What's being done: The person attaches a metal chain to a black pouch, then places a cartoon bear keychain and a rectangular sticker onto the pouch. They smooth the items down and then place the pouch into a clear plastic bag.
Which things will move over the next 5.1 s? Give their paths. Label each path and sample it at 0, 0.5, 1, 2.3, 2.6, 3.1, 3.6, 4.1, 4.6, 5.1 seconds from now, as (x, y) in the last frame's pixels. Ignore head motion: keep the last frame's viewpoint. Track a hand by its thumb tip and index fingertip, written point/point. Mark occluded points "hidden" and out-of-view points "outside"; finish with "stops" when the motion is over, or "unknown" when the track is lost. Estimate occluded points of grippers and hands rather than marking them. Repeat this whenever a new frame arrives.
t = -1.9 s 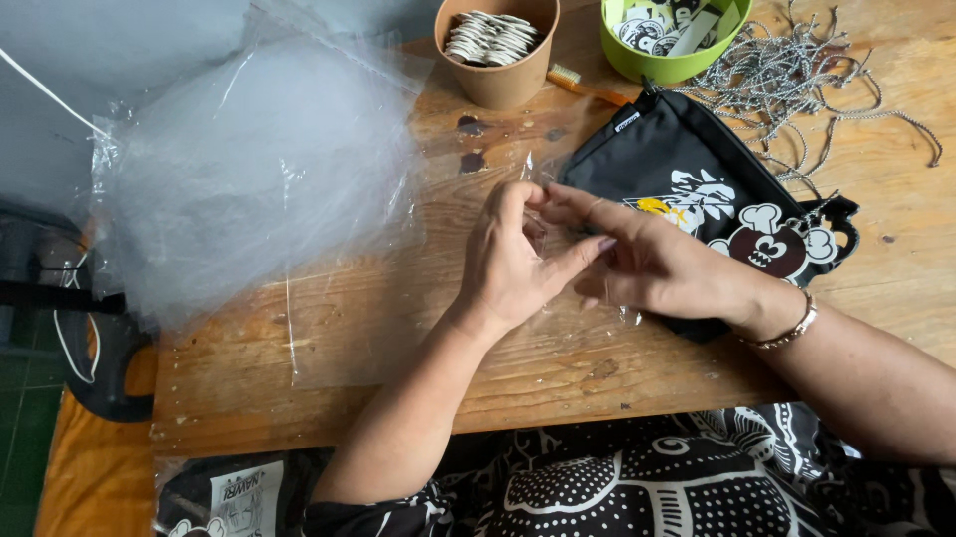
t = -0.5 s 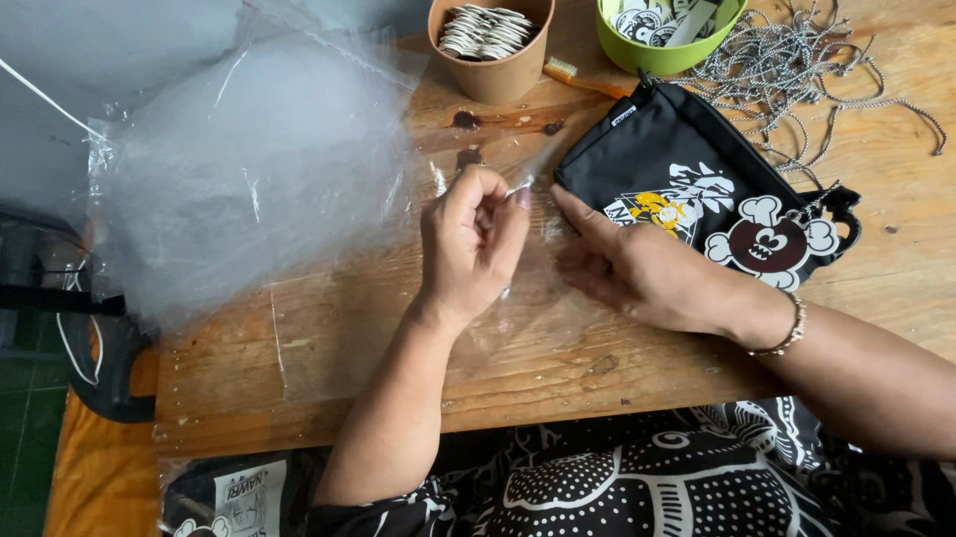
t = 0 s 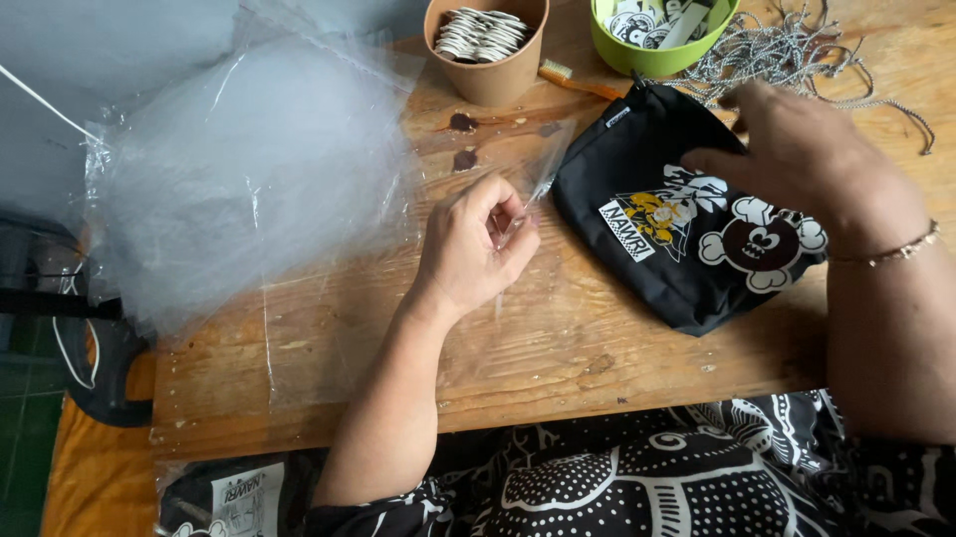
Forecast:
black printed pouch with keychain: (684, 206) (674, 219) (674, 219) (654, 229) (640, 261) (638, 292) (672, 246) (671, 260) (660, 285) (649, 265)
left hand: (526, 224)/(513, 227) (530, 221)/(513, 227) (533, 222)/(518, 228) (563, 237)/(546, 238) (567, 242)/(555, 242) (523, 201)/(511, 204) (519, 239)/(530, 224) (509, 235)/(512, 233) (525, 290)/(560, 205) (532, 269)/(520, 172)
right hand: (687, 164)/(730, 112) (671, 188)/(706, 153) (669, 182)/(687, 162) (651, 185)/(646, 169) (620, 215)/(650, 198) (610, 248)/(612, 235) (662, 198)/(664, 189) (671, 207)/(672, 198) (638, 237)/(637, 232) (638, 216)/(650, 207)

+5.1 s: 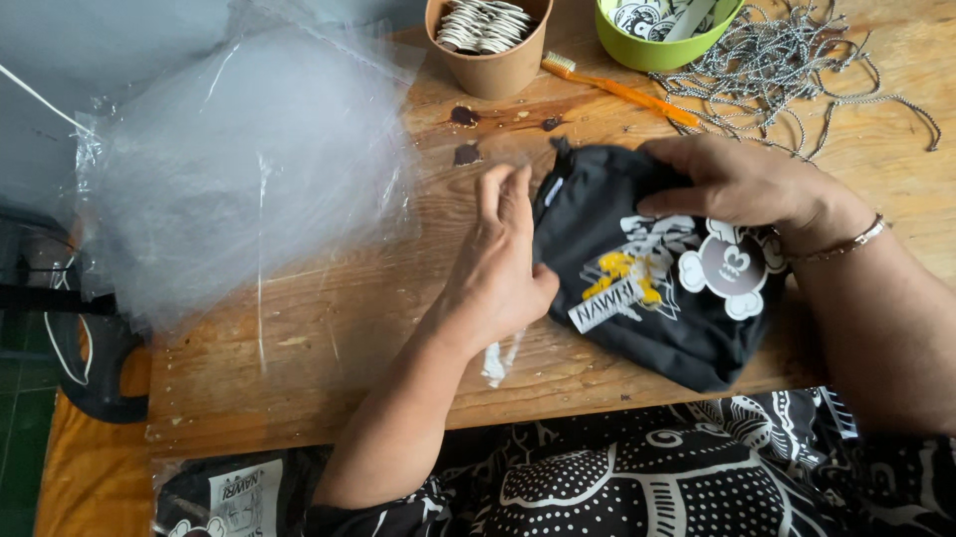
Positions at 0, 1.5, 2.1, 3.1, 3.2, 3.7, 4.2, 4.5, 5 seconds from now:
black printed pouch with keychain: (657, 263) (630, 208) (613, 220) (603, 202) (605, 191) (570, 225) (554, 220) (555, 208) (562, 193)
clear plastic bag: (400, 276) (445, 242) (444, 250) (440, 246) (446, 243) (441, 252) (441, 251) (449, 247) (457, 238)
left hand: (537, 265)/(525, 167) (595, 230)/(520, 173) (617, 248)/(546, 170) (614, 230)/(529, 156) (642, 259)/(549, 167) (602, 241)/(568, 210) (592, 219)/(518, 173) (604, 228)/(527, 175) (619, 239)/(537, 180)
right hand: (643, 212)/(656, 204) (644, 150)/(642, 144) (620, 178)/(614, 165) (614, 170)/(619, 147) (607, 160)/(619, 138) (600, 191)/(605, 171) (593, 198)/(587, 168) (587, 184)/(582, 151) (603, 171)/(605, 139)

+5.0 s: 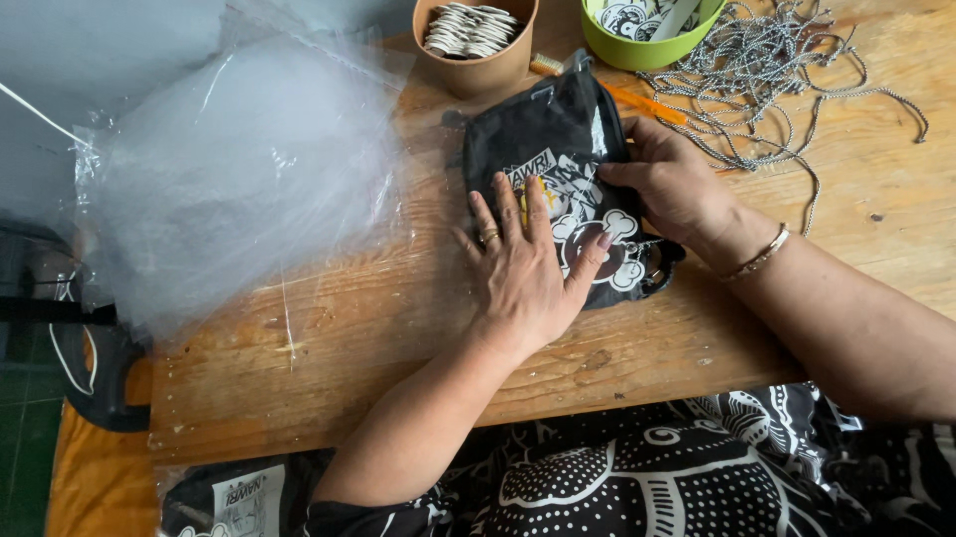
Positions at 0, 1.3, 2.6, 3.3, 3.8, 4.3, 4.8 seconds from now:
black printed pouch with keychain: (553, 194) (511, 205) (490, 211) (557, 223) (626, 205) (636, 199) (629, 204)
clear plastic bag: (448, 242) (447, 251) (446, 244) (507, 240) (570, 229) (593, 226) (584, 231)
left hand: (608, 239)/(527, 183) (610, 294)/(584, 197) (663, 308)/(586, 194) (624, 267)/(561, 181) (617, 257)/(553, 182) (601, 241)/(539, 181) (618, 260)/(550, 186)
right hand: (592, 172)/(593, 140) (574, 223)/(559, 210) (593, 229)/(597, 233) (662, 161)/(672, 212) (710, 146)/(699, 161) (684, 124)/(716, 97) (678, 158)/(701, 173)

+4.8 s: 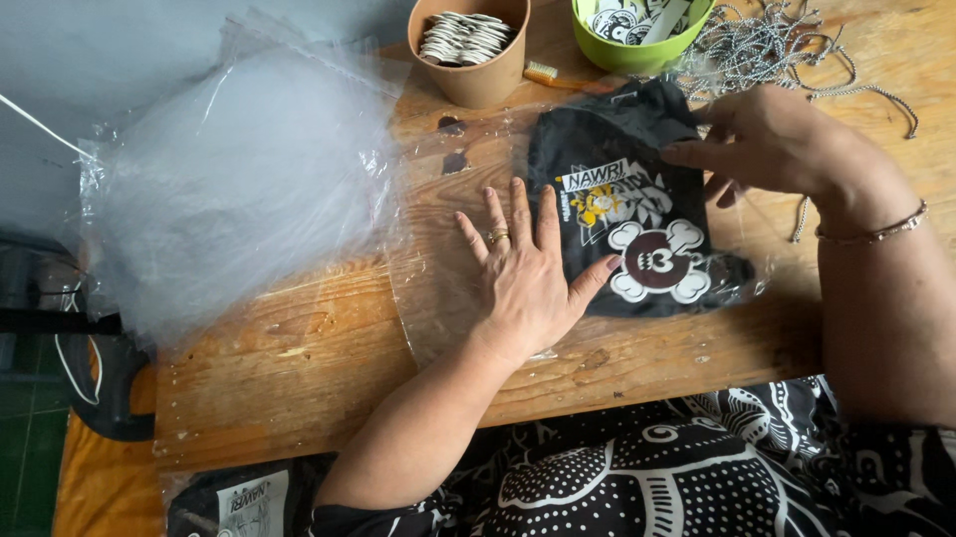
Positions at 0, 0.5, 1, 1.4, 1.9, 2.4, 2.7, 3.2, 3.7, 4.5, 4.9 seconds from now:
black printed pouch with keychain: (623, 204) (596, 213) (581, 213) (576, 214) (567, 217) (545, 231) (545, 235) (538, 232) (540, 231) (509, 240) (500, 243)
clear plastic bag: (580, 231) (572, 231) (566, 231) (567, 229) (555, 232) (550, 234) (550, 238) (549, 239) (540, 239) (529, 240) (530, 240)
left hand: (613, 259)/(545, 188) (617, 261)/(542, 182) (617, 265)/(543, 182) (613, 255)/(536, 175) (619, 276)/(554, 186) (619, 276)/(552, 189) (618, 279)/(554, 189) (620, 276)/(550, 176) (632, 291)/(571, 191) (642, 305)/(596, 196) (642, 309)/(594, 201)
right hand: (671, 158)/(694, 173) (647, 159)/(661, 166) (641, 155)/(641, 163) (642, 136)/(639, 159) (631, 157)/(615, 123) (612, 164)/(598, 146) (622, 211)/(630, 217) (631, 195)/(598, 187) (628, 202)/(623, 209) (592, 187)/(564, 163) (588, 176)/(564, 162)

